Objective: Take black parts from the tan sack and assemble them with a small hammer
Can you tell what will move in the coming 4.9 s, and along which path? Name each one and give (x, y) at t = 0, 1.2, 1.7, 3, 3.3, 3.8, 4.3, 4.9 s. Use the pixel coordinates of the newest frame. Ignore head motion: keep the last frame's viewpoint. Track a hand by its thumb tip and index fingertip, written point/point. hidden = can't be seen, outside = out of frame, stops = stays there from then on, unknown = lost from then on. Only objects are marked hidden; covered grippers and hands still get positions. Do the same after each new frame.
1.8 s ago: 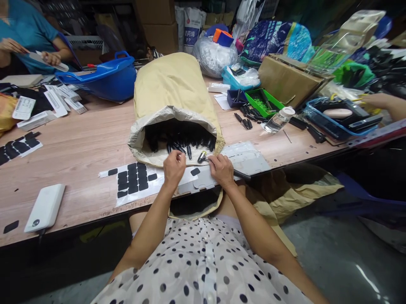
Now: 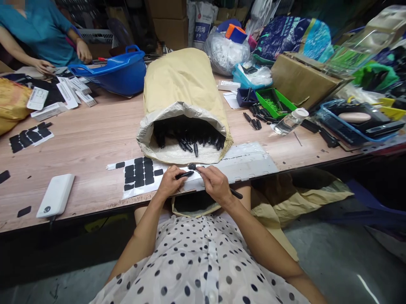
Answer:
small hammer with black handle: (216, 182) (230, 165) (230, 165) (229, 166) (217, 179) (217, 181) (232, 167) (230, 167)
black pen-shaped part: (185, 175) (203, 205) hidden hidden hidden hidden hidden hidden
black pen-shaped part: hidden hidden hidden (189, 174) (189, 174) (188, 173) (189, 173) (206, 206)
left hand: (186, 177)/(188, 174) (202, 206)/(203, 203) (203, 198)/(205, 199) (188, 176)/(190, 171) (188, 177)/(187, 164) (187, 176)/(186, 163) (188, 177)/(190, 171) (201, 205)/(205, 206)
right hand: (202, 174)/(193, 169) (217, 158)/(213, 154) (217, 158)/(213, 154) (217, 159)/(211, 153) (203, 170)/(194, 165) (203, 173)/(194, 168) (218, 158)/(212, 154) (217, 158)/(214, 154)

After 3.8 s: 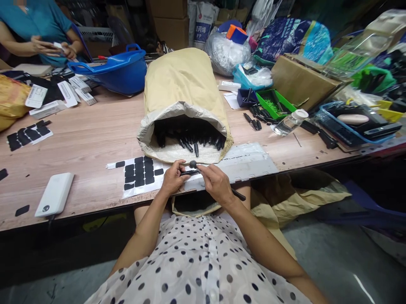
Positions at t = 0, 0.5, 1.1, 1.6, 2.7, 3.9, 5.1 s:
small hammer with black handle: (218, 181) (232, 167) (231, 167) (230, 167) (229, 166) (218, 181) (230, 165)
black pen-shaped part: (188, 173) (189, 173) (206, 205) hidden hidden hidden hidden
left hand: (188, 176)/(186, 162) (188, 176)/(190, 170) (201, 205)/(205, 205) (206, 188)/(207, 190) (185, 178)/(188, 173) (185, 176)/(187, 172) (193, 202)/(193, 200)
right hand: (203, 172)/(194, 168) (218, 158)/(212, 154) (217, 158)/(214, 154) (216, 158)/(214, 155) (216, 158)/(213, 155) (203, 171)/(196, 168) (217, 158)/(213, 154)

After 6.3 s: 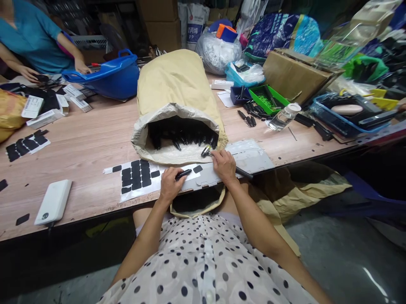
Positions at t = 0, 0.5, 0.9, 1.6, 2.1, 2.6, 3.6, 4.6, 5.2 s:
small hammer with black handle: (227, 165) (213, 178) (213, 179) (223, 163) (223, 163) (222, 163) (223, 163) (214, 179) (224, 163)
black pen-shaped part: (183, 174) (183, 174) (183, 174) (184, 175) (198, 190) hidden hidden hidden hidden
black pen-shaped part: hidden hidden hidden hidden hidden hidden (185, 164) (185, 172) (186, 173)
left hand: (183, 175)/(184, 173) (184, 176)/(186, 173) (183, 177)/(186, 173) (184, 178)/(185, 174) (197, 193)/(200, 191) (198, 208)/(201, 206) (184, 166)/(185, 163) (185, 175)/(188, 172) (185, 175)/(187, 172)
right hand: (214, 157)/(210, 152) (199, 171)/(189, 165) (198, 172)/(190, 167) (210, 156)/(206, 153) (209, 157)/(205, 153) (208, 157)/(204, 153) (208, 157)/(204, 153) (199, 171)/(192, 168) (209, 156)/(204, 153)

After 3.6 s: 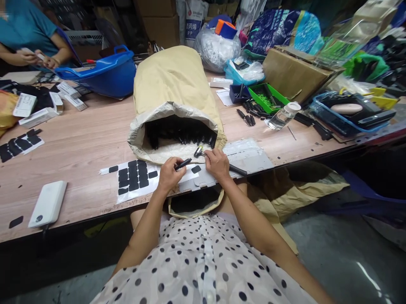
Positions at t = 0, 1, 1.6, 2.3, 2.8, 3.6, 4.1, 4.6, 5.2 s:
small hammer with black handle: (221, 163) (213, 179) (223, 162) (221, 163) (221, 162) (221, 162) (221, 161) (211, 179) (212, 181)
black pen-shaped part: (183, 164) (184, 172) (184, 173) (192, 182) hidden hidden hidden hidden hidden
black pen-shaped part: hidden hidden (165, 148) (165, 148) (165, 148) (168, 146) (182, 173) stops
left hand: (182, 166)/(183, 163) (184, 174)/(186, 172) (184, 175)/(185, 172) (192, 184)/(195, 183) (195, 206)/(196, 202) (169, 149)/(168, 150) (183, 175)/(183, 172) stops
right hand: (206, 156)/(203, 152) (198, 171)/(190, 168) (208, 155)/(203, 153) (207, 156)/(203, 152) (205, 156)/(202, 152) (205, 156)/(202, 153) (206, 155)/(203, 152) (195, 171)/(188, 166) (197, 172)/(190, 168)

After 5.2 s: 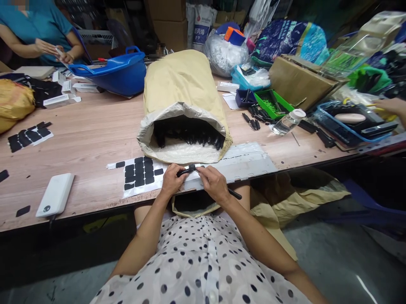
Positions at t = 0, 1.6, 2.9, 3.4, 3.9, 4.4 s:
small hammer with black handle: (216, 182) (223, 161) (223, 162) (224, 162) (214, 179) (217, 181)
black pen-shaped part: hidden hidden (179, 146) (186, 171) stops
left hand: (185, 173)/(186, 171) (196, 206)/(196, 203) (178, 152)/(176, 149) (186, 174)/(186, 169) stops
right hand: (201, 172)/(194, 168) (208, 155)/(206, 151) (208, 155)/(206, 152) (210, 154)/(206, 151) (200, 170)/(192, 165) (202, 172)/(194, 167)

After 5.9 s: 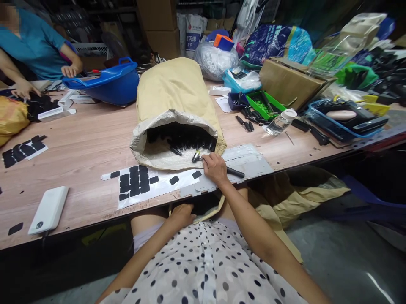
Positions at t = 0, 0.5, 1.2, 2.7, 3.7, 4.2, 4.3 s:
small hammer with black handle: (219, 165) (218, 166) (219, 165) (219, 179) (220, 168) stops
black pen-shaped part: (176, 151) (177, 151) (185, 181) (184, 179) (203, 209) hidden hidden
left hand: (195, 215)/(194, 214) (179, 147)/(173, 153) (185, 182)/(184, 180) (185, 180)/(184, 178) (203, 209)/(202, 211) unknown
right hand: (204, 161)/(201, 157) (204, 161)/(201, 158) (204, 161)/(201, 158) (205, 170)/(198, 165) (205, 162)/(204, 160) stops

